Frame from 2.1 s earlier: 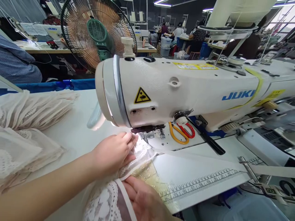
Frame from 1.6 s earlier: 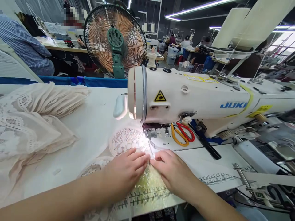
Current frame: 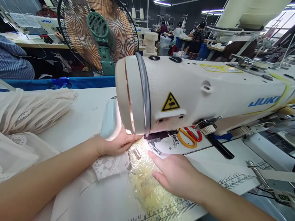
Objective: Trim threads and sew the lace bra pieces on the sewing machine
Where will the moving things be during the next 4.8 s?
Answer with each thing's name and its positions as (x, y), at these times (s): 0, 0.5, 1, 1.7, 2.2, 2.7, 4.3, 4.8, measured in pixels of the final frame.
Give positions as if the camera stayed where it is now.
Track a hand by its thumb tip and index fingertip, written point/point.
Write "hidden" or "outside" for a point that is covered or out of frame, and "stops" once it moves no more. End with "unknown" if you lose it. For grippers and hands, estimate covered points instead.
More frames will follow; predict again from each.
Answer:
pale pink lace bra piece: (108, 163) (104, 171) (130, 179) (134, 171) (135, 173) (135, 170) (138, 162) (141, 162)
left hand: (133, 142)/(137, 145) (123, 152)/(118, 157) (130, 155)/(135, 147) (139, 144)/(141, 142) (135, 148)/(141, 142) (137, 145)/(142, 140) (127, 146)/(127, 129) unknown
right hand: (155, 172)/(149, 152) (155, 199)/(148, 181) (147, 200)/(145, 204) (149, 183)/(148, 188) (150, 183)/(151, 189) (151, 179)/(152, 186) (143, 168)/(146, 145) (157, 192)/(150, 171)

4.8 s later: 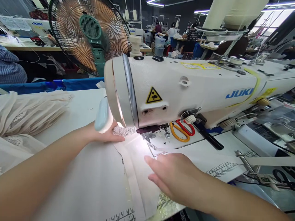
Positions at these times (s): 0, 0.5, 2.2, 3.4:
pale pink lace bra piece: (136, 157) (148, 158) (130, 135) (95, 136)

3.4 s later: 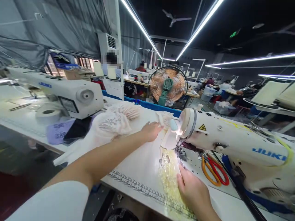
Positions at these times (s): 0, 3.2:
pale pink lace bra piece: (167, 130) (176, 131)
left hand: (157, 132)/(161, 128) (161, 170)/(161, 168)
right hand: (182, 175)/(179, 167) (197, 211)/(194, 216)

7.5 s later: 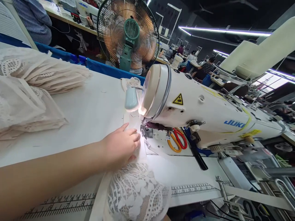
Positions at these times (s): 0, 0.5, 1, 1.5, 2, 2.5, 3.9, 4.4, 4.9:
pale pink lace bra piece: (131, 187) (132, 173) (135, 162) (131, 161) (108, 163) (116, 148) (108, 141) (106, 145) (119, 154)
left hand: (134, 155)/(138, 145) (142, 150)/(137, 153) unknown

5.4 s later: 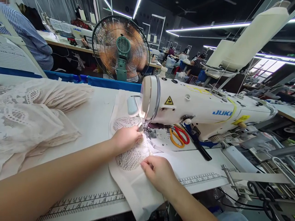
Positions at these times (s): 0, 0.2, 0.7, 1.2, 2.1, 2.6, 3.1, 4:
pale pink lace bra piece: (132, 155) (132, 155) (134, 152) (135, 147) (136, 142) (137, 141) (140, 143) (139, 135)
left hand: (139, 138)/(136, 142) (141, 135)/(139, 139) (142, 133)/(141, 138) (138, 130)/(138, 133) (130, 140)/(134, 122) (132, 129)/(132, 118) (136, 125)/(136, 124) (144, 169)/(147, 157)
right hand: (144, 164)/(144, 172) (145, 162)/(145, 169) (146, 159)/(147, 166) (151, 163)/(147, 156) (147, 152)/(145, 139) (148, 154)/(146, 141) (159, 168)/(156, 166) (155, 159)/(149, 153)

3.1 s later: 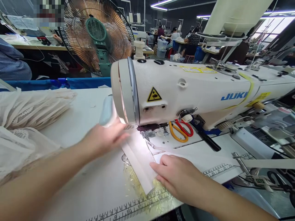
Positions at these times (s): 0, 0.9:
pale pink lace bra piece: (135, 150) (133, 139)
left hand: (125, 130)/(127, 127) (143, 181)/(145, 164)
right hand: (160, 176)/(157, 173) (155, 164)/(147, 157)

